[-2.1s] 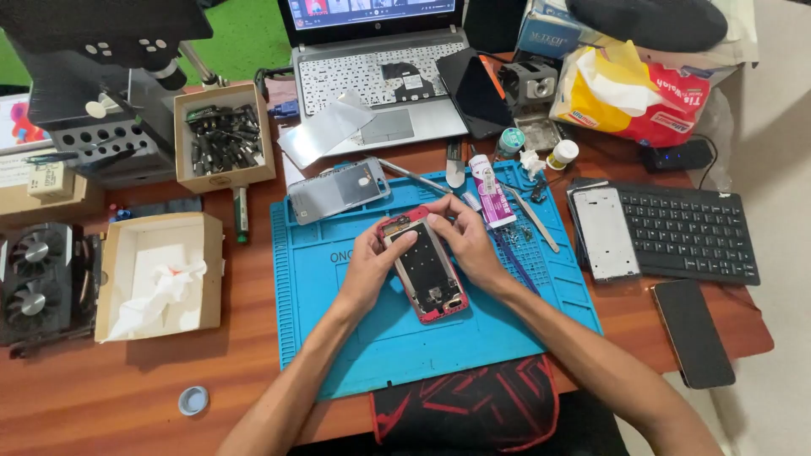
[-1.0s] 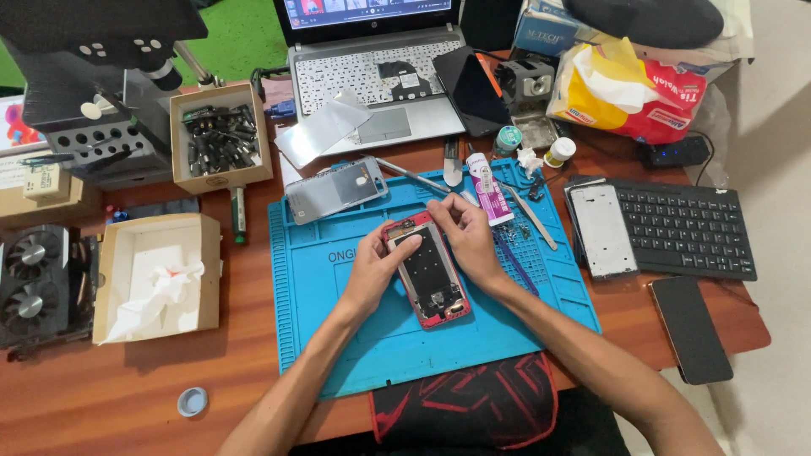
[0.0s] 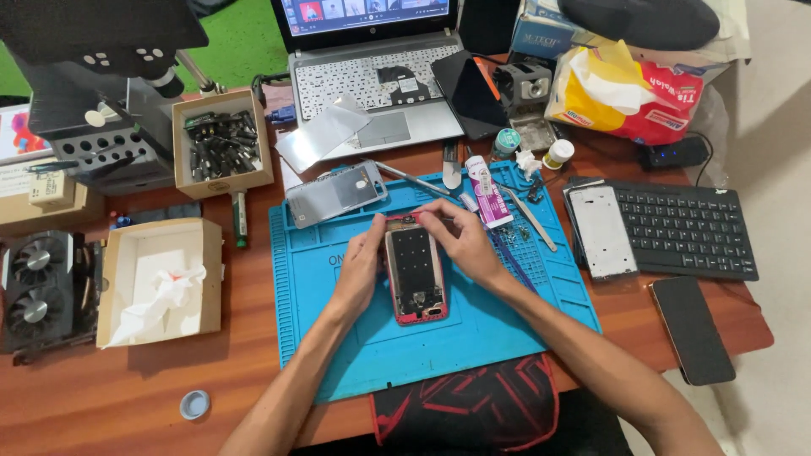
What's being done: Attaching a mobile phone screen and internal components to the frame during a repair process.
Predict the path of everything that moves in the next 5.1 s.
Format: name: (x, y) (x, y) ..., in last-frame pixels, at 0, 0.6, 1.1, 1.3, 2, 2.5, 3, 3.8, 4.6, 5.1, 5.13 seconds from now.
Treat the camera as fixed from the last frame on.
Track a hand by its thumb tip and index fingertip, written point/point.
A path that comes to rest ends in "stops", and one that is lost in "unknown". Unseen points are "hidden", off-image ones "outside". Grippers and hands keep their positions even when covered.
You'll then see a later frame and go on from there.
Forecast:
red phone frame: (414, 269) (397, 199) (380, 218) (377, 218) (378, 219) (376, 218) (367, 215) (366, 219) stops
left hand: (384, 210)/(411, 244) (397, 227)/(400, 223) (385, 226)/(384, 200) (385, 224)/(387, 205) (395, 223)/(397, 214) (395, 220)/(397, 215) (381, 216)/(383, 207) (377, 217)/(377, 207) (393, 231)/(383, 210) stops
right hand: (415, 218)/(408, 215) (433, 216)/(428, 185) (412, 257)/(417, 211) (425, 221)/(413, 208) (428, 206)/(421, 217) (431, 210)/(419, 211) (442, 201)/(436, 203) (424, 234)/(418, 224) stops

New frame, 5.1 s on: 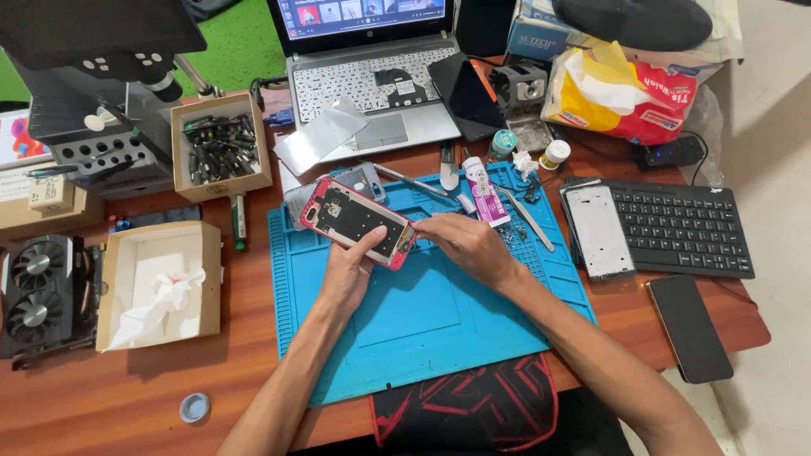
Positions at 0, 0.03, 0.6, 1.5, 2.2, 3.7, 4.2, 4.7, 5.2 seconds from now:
red phone frame: (359, 223) (358, 223) (357, 223) (416, 257) (406, 243) (392, 242) (392, 244) (431, 273) (431, 273)
grey phone back cover: (317, 190) (317, 190) (317, 190) (317, 190) (317, 190) (317, 190) (338, 189) (300, 189) (352, 225)
thin metal craft knife: (414, 182) (414, 182) (414, 182) (413, 184) (456, 185) (422, 226) (428, 217) (425, 209) (415, 202)
left hand: (388, 231)/(377, 210) (388, 231)/(377, 210) (386, 228)/(376, 207) (427, 260)/(430, 266) (413, 254)/(420, 253) (341, 222)/(338, 221) (320, 214)/(295, 178) (272, 170)/(266, 165) (351, 213)/(343, 202)
right hand: (421, 232)/(416, 227) (421, 232)/(415, 227) (417, 233)/(411, 227) (437, 198)/(437, 183) (463, 190)/(467, 182) (405, 275)/(422, 249) (413, 237)/(416, 228) (450, 225)/(419, 215) (435, 211)/(444, 216)

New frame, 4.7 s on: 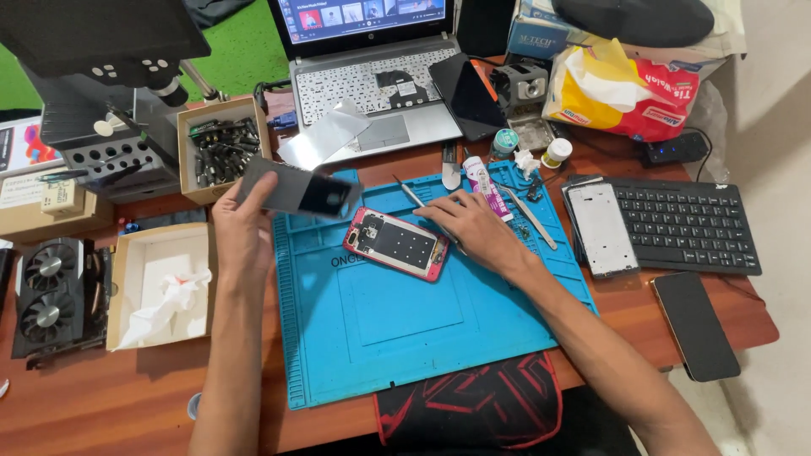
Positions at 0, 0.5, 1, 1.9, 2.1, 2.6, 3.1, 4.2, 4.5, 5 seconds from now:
grey phone back cover: (300, 190) (350, 224) (358, 231) (381, 240) stops
left hand: (275, 173)/(269, 168) (353, 214)/(345, 204) (366, 216)/(373, 205) (403, 244)/(388, 215) (402, 245)/(383, 214) (402, 247)/(389, 219) (403, 249)/(394, 221) (410, 247)/(399, 218) (407, 248)/(398, 222) (404, 244)/(393, 218)
right hand: (451, 225)/(420, 215) (436, 211)/(445, 216) (407, 238)/(406, 231) (410, 226)/(419, 238) (413, 229)/(417, 237) (417, 236)/(416, 235) (422, 241)/(420, 234) (416, 238)/(415, 233) stops

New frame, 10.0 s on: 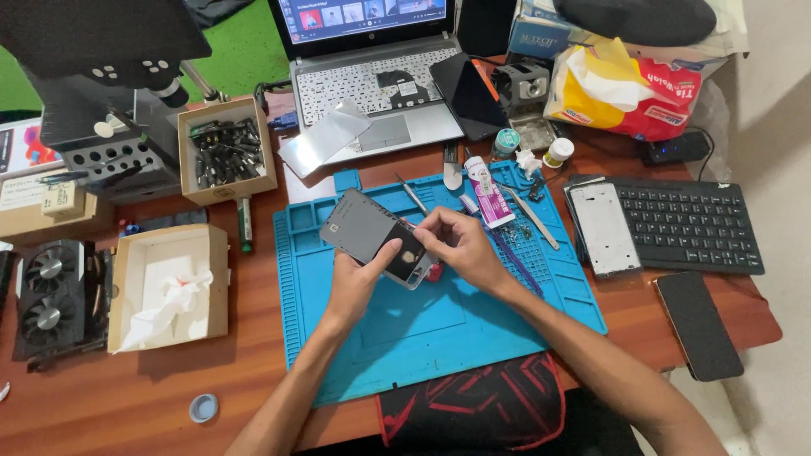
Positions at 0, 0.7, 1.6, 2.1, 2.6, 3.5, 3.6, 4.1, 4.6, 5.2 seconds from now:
right hand: (414, 236)/(414, 239) (414, 233)/(414, 238) (417, 240)/(417, 238) (418, 251)/(423, 239) (417, 238)/(423, 241) (421, 246)/(420, 237) (421, 242)/(421, 239) (423, 243)/(422, 237) (416, 237)/(412, 237) (421, 251)/(421, 242)

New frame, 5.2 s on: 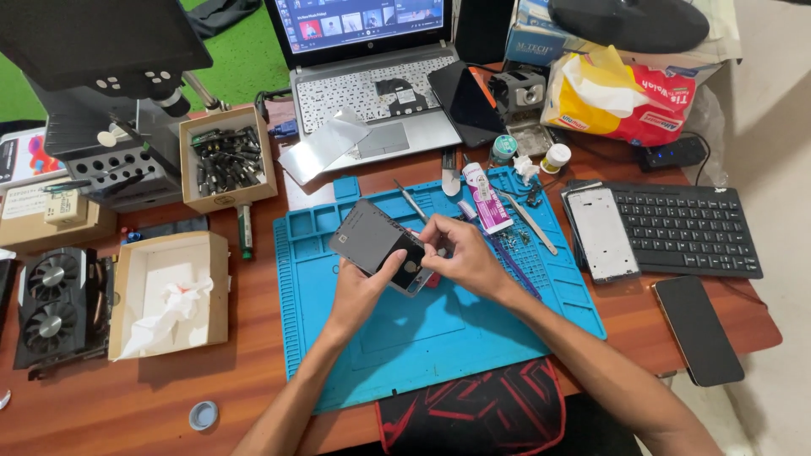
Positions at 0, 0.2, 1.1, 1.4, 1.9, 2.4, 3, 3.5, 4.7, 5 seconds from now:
right hand: (419, 257)/(419, 248) (422, 259)/(419, 248) (419, 255)/(422, 247) (419, 258)/(420, 246) (415, 247)/(414, 246) (418, 243)/(421, 244) (419, 245)/(430, 246) (418, 239)/(428, 244) (428, 230)/(438, 242) (428, 222)/(431, 221)

